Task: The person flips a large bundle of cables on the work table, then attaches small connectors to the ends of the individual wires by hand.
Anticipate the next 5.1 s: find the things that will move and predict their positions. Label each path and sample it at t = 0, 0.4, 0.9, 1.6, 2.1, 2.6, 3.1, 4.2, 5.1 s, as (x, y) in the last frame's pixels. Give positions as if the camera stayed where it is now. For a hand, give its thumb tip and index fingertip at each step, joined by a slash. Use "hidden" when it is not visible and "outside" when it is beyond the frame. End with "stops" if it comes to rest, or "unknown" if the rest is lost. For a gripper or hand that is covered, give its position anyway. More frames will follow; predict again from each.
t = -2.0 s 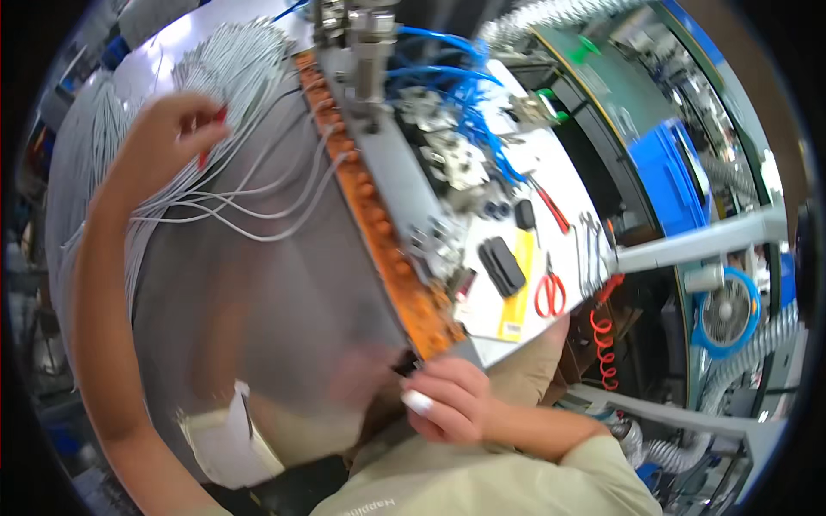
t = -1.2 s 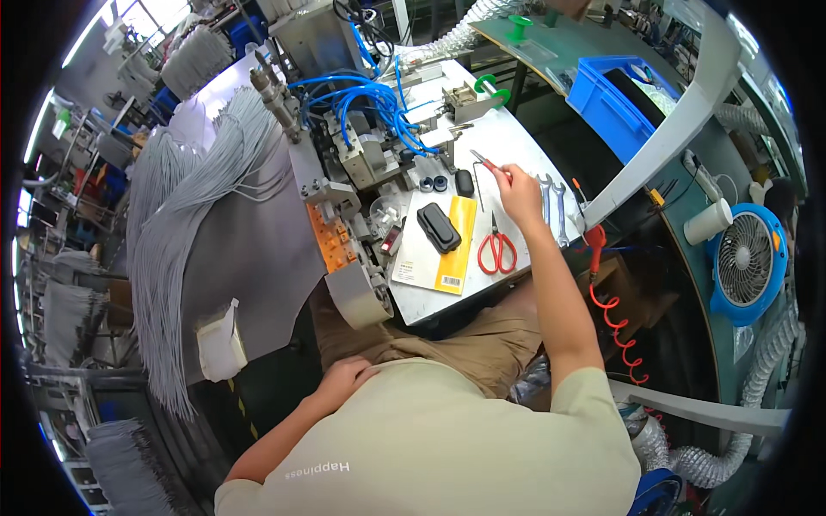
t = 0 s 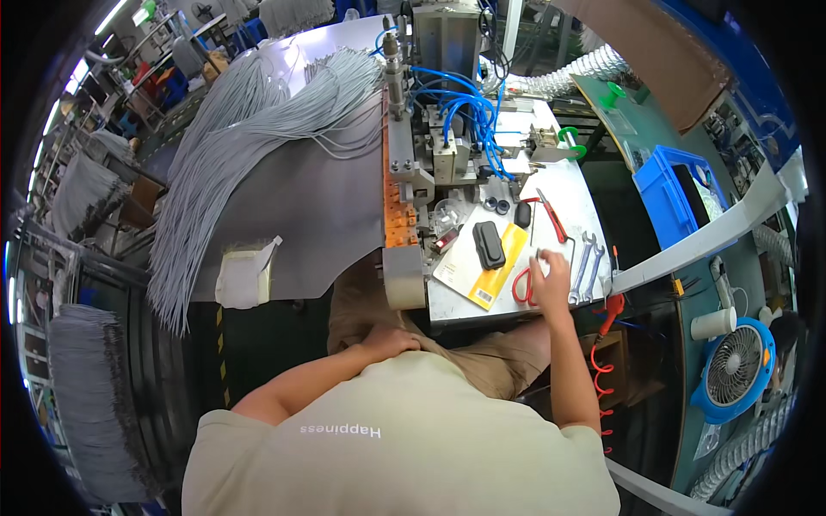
grey cable with connector: hidden hidden hidden (356, 117) (364, 112) (362, 115) (365, 113) (310, 150) (304, 73)
left hand: (409, 349)/(416, 349) (369, 333)/(376, 334) (345, 164)/(349, 156) (349, 119)/(353, 111) (359, 123)/(365, 112) (362, 120)/(369, 110) (369, 110)/(372, 104) (337, 198)/(345, 173) (300, 86)/(303, 75)
right hand: (532, 259)/(540, 252) (457, 321)/(462, 316) (387, 271)/(381, 263) (385, 275)/(382, 267) (383, 291)/(374, 277) (384, 292)/(375, 276) (387, 294)/(378, 279) (322, 221)/(320, 204) (317, 205)/(332, 177)

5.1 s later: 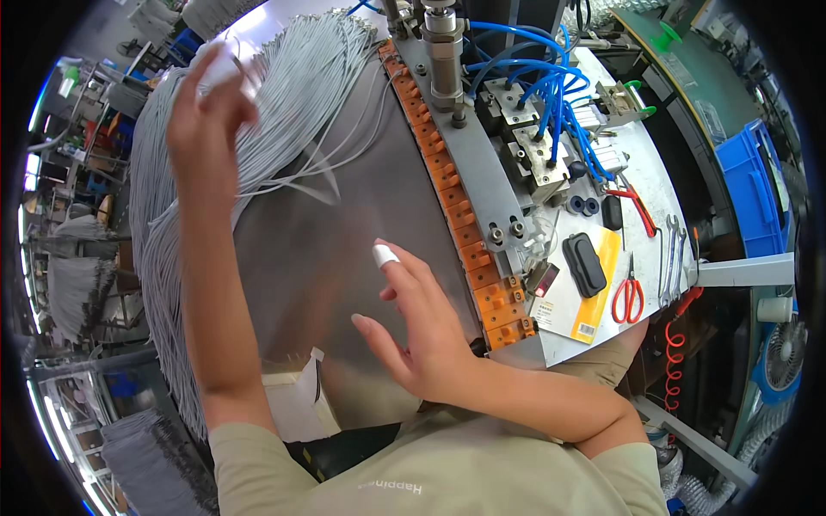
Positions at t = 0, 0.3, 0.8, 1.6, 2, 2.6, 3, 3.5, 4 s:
grey cable with connector: (355, 129) (358, 127) (330, 275) (324, 255) (324, 256) (355, 287) (340, 274) (318, 242) (325, 245)
grey cable with connector: (372, 139) (372, 139) (372, 139) (372, 139) (372, 139) (335, 132) (275, 61) (329, 240) (339, 238)
left hand: (245, 106)/(244, 82) (342, 132)/(348, 108) (420, 356)/(424, 350) (425, 338)/(428, 288) (421, 331)/(425, 285) (340, 164)/(343, 134) (282, 49)/(279, 42) (423, 325)/(430, 297) (424, 315)/(443, 267)
right hand: (365, 320)/(373, 271) (363, 323)/(362, 273) (370, 336)/(373, 284) (385, 363)/(388, 347) (383, 361)/(386, 347) (373, 335)/(373, 331) (378, 307)/(368, 301) (398, 352)/(377, 338) (394, 335)/(383, 332)

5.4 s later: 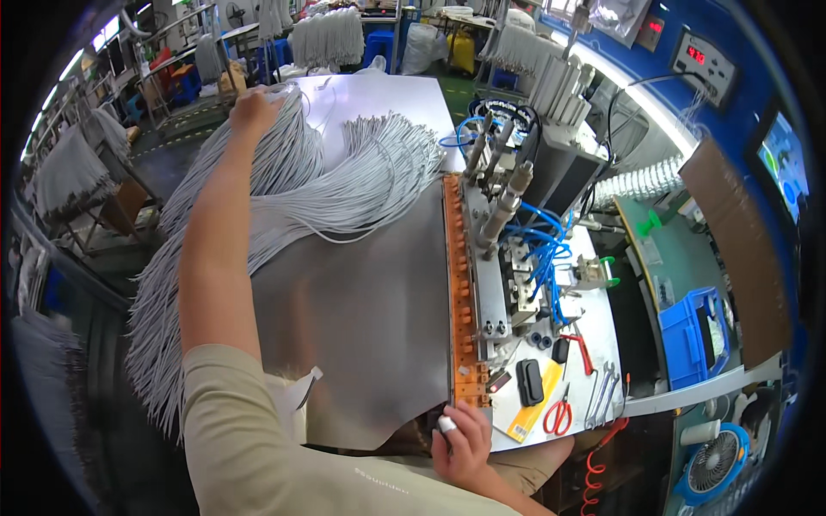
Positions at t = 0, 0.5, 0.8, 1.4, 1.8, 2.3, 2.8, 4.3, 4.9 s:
large bundle of grey cables: (268, 110) (274, 104) (247, 70) (52, 140) hidden hidden hidden (217, 253) (311, 226)
left hand: (286, 98)/(264, 87) (302, 96)/(281, 93) (230, 67)/(230, 78) unknown

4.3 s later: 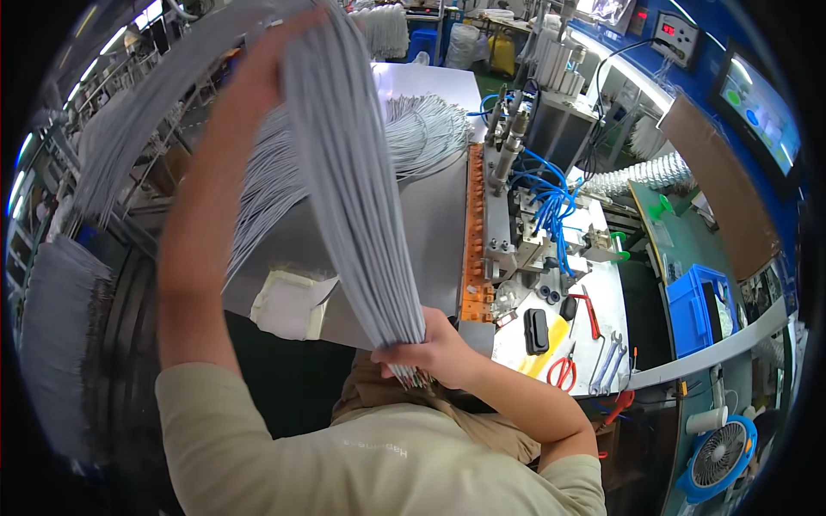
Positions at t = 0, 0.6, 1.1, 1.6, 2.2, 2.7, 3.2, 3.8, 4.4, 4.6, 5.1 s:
large bundle of grey cables: (323, 71) (352, 154) (349, 156) (368, 177) (371, 166) stops
grey cable with stripped end: hidden hidden hidden hidden hidden (467, 295) (483, 274) (484, 284) stops
left hand: (305, 24)/(330, 34) (373, 172)/(365, 167) (354, 163)/(357, 162) (360, 209)/(364, 207) (350, 265)/(361, 239) (442, 327)/(447, 326) (457, 304)/(466, 299) (455, 305)/(462, 303) (457, 303)/(459, 302) (450, 290)/(457, 286) (443, 292)/(450, 289)
right hand: (382, 369)/(375, 350) (458, 428)/(453, 412) (354, 294)/(369, 263) (447, 439)/(455, 424) (477, 416)/(481, 402) (460, 387)/(467, 377) (477, 314)/(483, 308) (468, 315)/(475, 311) (477, 301)/(487, 302) (493, 296)/(496, 305) (489, 292)/(490, 303)

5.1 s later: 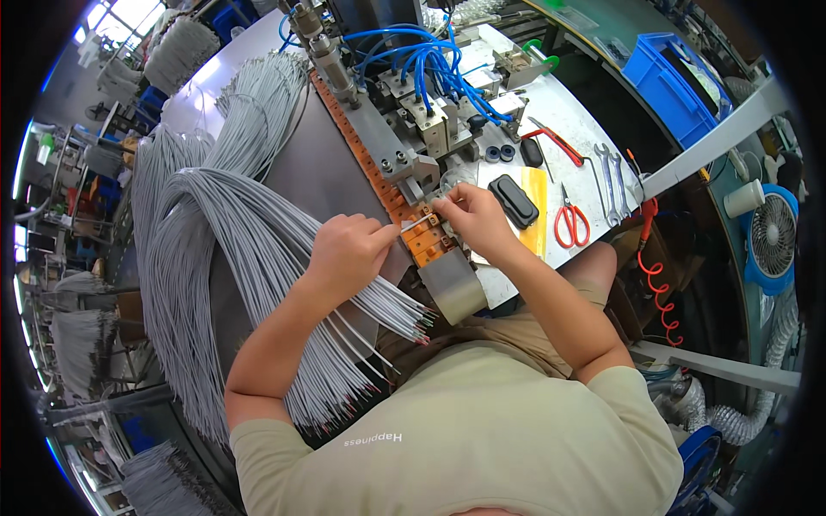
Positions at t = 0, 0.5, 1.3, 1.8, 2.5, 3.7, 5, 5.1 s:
grey cable with stripped end: (405, 228) (369, 216) stops
small bunch of grey cables: hidden (390, 304) (326, 263) (389, 234) (392, 234) (390, 233) (400, 250) (401, 251)
left hand: (387, 242)/(392, 235) (397, 290)/(398, 275) (324, 255)/(323, 255) (411, 260)/(417, 247) (405, 242)/(404, 229) (407, 241)/(411, 235) (404, 256)/(407, 235) (405, 258)/(408, 237)
right hand: (435, 203)/(446, 211) (468, 203)/(470, 209) (488, 240)/(492, 244) (459, 246)/(465, 239) (428, 239)/(428, 230) (421, 234)/(429, 229) (436, 205)/(444, 210) (437, 205)/(446, 210)

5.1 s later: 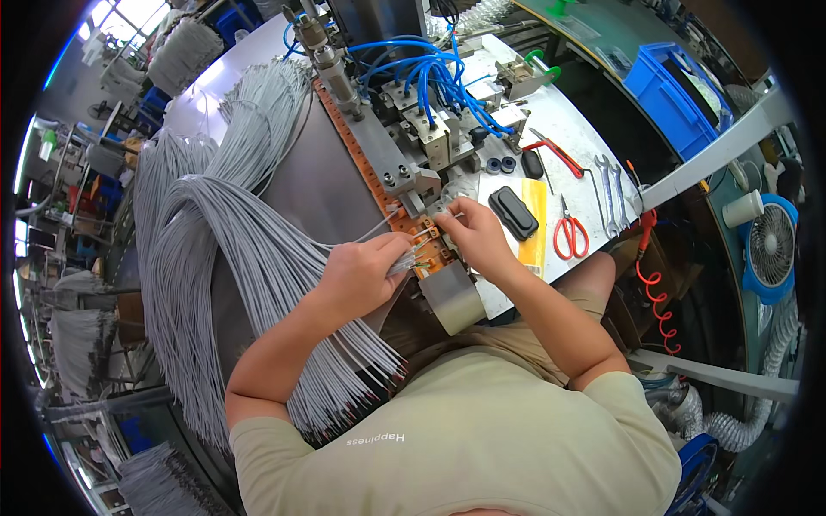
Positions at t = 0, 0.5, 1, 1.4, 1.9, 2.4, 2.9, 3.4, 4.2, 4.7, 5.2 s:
small bunch of grey cables: (401, 263) (403, 266) (403, 269) (388, 243) (393, 246) (389, 250) (396, 265) (402, 265) (395, 249) (392, 247) (389, 252)
grey cable with stripped end: (418, 235) (417, 235) (417, 235) (404, 232) (383, 227) stops
grey cable with stripped end: hidden hidden hidden hidden hidden hidden (416, 236) (417, 235) (388, 219) stops
left hand: (405, 269)/(408, 249) (399, 273)/(410, 244) (401, 276)/(408, 249) (399, 253)/(403, 234) (401, 253)/(404, 236) (405, 261)/(408, 250) (406, 275)/(414, 252) (404, 273)/(410, 249) (408, 255)/(407, 244) (399, 260)/(399, 240) (408, 261)/(411, 248)
right hand: (437, 217)/(446, 222) (439, 217)/(446, 219) (438, 215)/(445, 224) (447, 241)/(453, 241) (419, 254)/(421, 245) (422, 256)/(426, 249) (442, 218)/(449, 223) (435, 215)/(444, 221) (425, 250)/(427, 240) (419, 253)/(419, 246) (424, 256)/(428, 249)

